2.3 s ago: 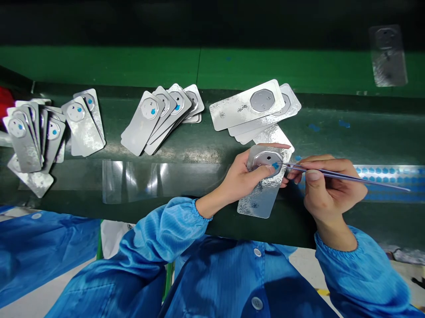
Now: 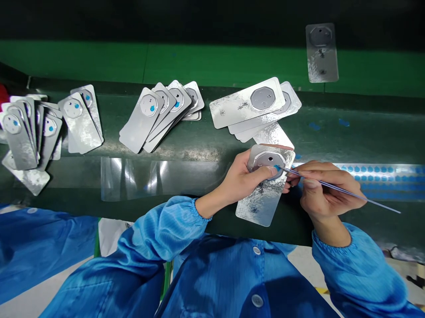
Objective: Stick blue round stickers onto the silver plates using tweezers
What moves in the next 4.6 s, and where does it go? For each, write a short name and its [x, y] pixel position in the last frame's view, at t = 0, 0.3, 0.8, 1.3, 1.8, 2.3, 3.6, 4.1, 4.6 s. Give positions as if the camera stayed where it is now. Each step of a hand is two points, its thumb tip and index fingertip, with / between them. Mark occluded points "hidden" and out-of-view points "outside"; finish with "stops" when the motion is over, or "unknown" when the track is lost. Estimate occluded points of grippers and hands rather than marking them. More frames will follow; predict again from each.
purple tweezers: [341, 190] [344, 189] [356, 181] [356, 162] [405, 137] [412, 130] [358, 158] [379, 172] [358, 174]
silver plate: [264, 185] [265, 185] [262, 179] [149, 117] hidden hidden [153, 120] stops
silver plate: [322, 53] [322, 53] [322, 53] [322, 53] [322, 53] outside [266, 173] [266, 171] [269, 174]
blue round sticker: [277, 168] [278, 169] [289, 168] [299, 154] hidden hidden hidden hidden hidden
left hand: [292, 175]/[290, 159] [292, 174]/[293, 159] [283, 171]/[279, 155] [169, 102]/[159, 73] [251, 59]/[246, 30] outside [294, 167]/[298, 140] [296, 154]/[285, 155] [298, 161]/[281, 161]
right hand: [300, 180]/[301, 173] [300, 180]/[301, 173] [327, 178]/[321, 171] [327, 160]/[330, 161] [374, 128]/[357, 132] [401, 114]/[364, 123] [318, 154]/[312, 160] [337, 165]/[328, 162] [309, 164]/[308, 161]

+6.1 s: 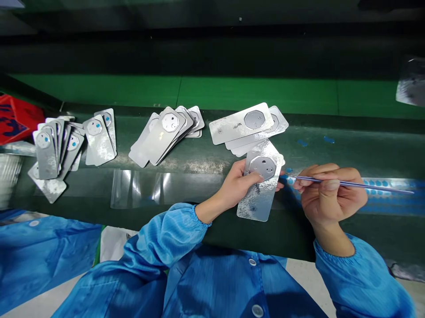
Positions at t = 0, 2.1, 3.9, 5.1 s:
purple tweezers: [352, 185] hidden [351, 118] [317, 162]
silver plate: [260, 186] [75, 151] stops
silver plate: [413, 81] [413, 81] hidden [243, 180]
left hand: [271, 180]/[275, 170] [157, 121]/[159, 106] outside [266, 173]/[272, 155]

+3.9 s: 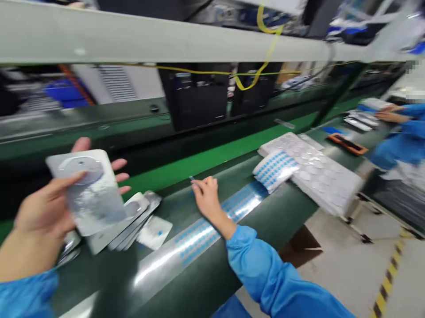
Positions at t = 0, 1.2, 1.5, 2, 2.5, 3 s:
purple tweezers: [197, 184] [186, 223] [167, 224] [163, 227] stops
silver plate: [88, 191] [145, 278] [158, 278] [163, 276] stops
blue round sticker: hidden [175, 249] [151, 258] stops
left hand: [89, 174]/[96, 160] [144, 262]/[161, 235] [149, 267]/[162, 236] [151, 267]/[165, 237] [152, 266]/[165, 238] [152, 261]/[165, 239]
right hand: [192, 185]/[189, 185] [175, 230]/[185, 234] [155, 233]/[165, 238] [152, 236]/[159, 242] [153, 236]/[159, 242] [154, 239]/[158, 244]

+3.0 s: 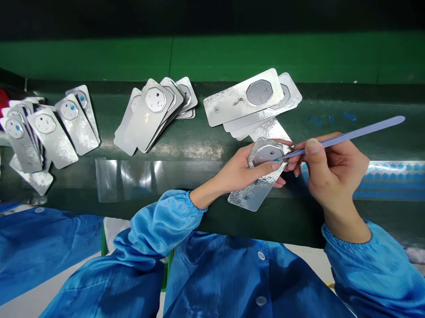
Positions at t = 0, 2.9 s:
purple tweezers: [342, 139] [321, 153]
silver plate: [258, 175] [61, 132]
left hand: [290, 168]/[292, 147] [69, 96]/[46, 74]
right hand: [305, 143]/[296, 150] [308, 152]/[299, 139]

